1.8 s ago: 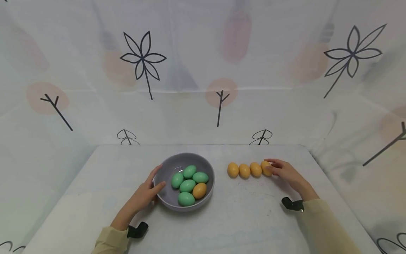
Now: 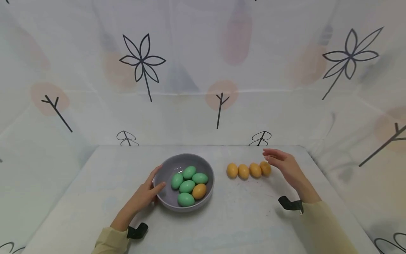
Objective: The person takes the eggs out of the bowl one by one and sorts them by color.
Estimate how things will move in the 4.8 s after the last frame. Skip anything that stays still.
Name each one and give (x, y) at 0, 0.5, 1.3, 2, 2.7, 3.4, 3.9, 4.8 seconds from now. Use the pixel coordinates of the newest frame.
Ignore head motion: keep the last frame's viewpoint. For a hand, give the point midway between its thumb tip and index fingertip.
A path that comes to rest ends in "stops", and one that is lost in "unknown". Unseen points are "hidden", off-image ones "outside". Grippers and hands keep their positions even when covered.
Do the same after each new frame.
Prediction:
yellow egg: (199, 191) (199, 191) (199, 191) (200, 192) (201, 192) (203, 183) (211, 174) (245, 159)
right hand: (271, 154) (234, 158) (198, 180) (200, 192) (203, 194) (206, 184) (215, 175) (251, 159)

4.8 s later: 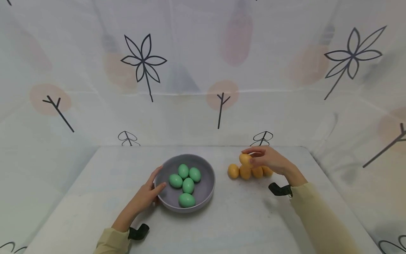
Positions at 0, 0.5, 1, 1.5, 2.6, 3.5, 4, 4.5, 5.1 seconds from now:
yellow egg: (246, 159) (272, 156) (280, 163) (279, 168) stops
right hand: (252, 159) (278, 153) (286, 158) (286, 163) (284, 165) (274, 159) (247, 161) (209, 163) (181, 165)

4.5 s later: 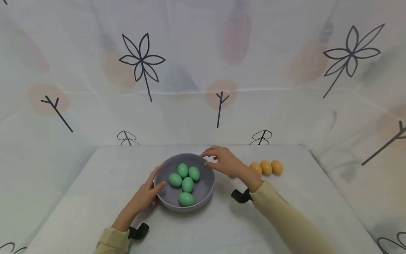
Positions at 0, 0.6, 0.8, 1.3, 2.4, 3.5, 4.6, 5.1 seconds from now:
green egg: (175, 180) (175, 180) (175, 180) (175, 181) (174, 183) (170, 174) (204, 162) (216, 166)
right hand: (208, 162) (180, 164) (176, 170) (178, 180) (178, 185) (174, 176) (208, 161) (220, 166)

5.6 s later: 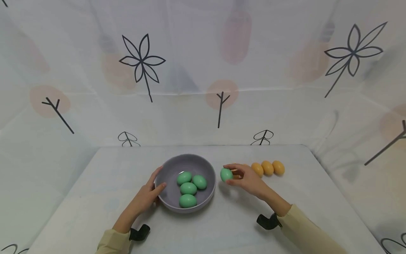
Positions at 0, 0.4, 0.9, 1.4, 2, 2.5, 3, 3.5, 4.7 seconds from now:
green egg: (226, 176) (232, 182) (237, 188) (239, 192) (239, 194) stops
right hand: (230, 175) (236, 182) (240, 188) (242, 191) (243, 194) (244, 188) (235, 177) (214, 169) (186, 162)

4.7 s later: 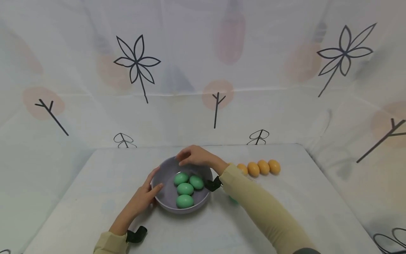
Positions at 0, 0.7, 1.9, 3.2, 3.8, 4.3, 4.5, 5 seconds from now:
green egg: (181, 179) (181, 179) (181, 177) (201, 161) (218, 163) (234, 166) (240, 170) (252, 180)
right hand: (182, 163) (182, 177) (183, 176) (204, 158) (221, 163) (237, 167) (244, 171) (255, 181)

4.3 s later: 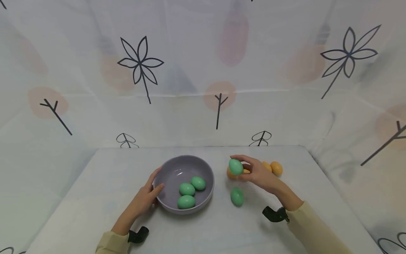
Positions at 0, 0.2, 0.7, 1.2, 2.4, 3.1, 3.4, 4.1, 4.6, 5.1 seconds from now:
green egg: (236, 167) (242, 171) (254, 182) (253, 193) (251, 194) (250, 195) (250, 195) (256, 196) (256, 196) hidden
right hand: (239, 169) (246, 172) (258, 182) (259, 192) (255, 194) (254, 195) (255, 194) (257, 182) (236, 168) (204, 171)

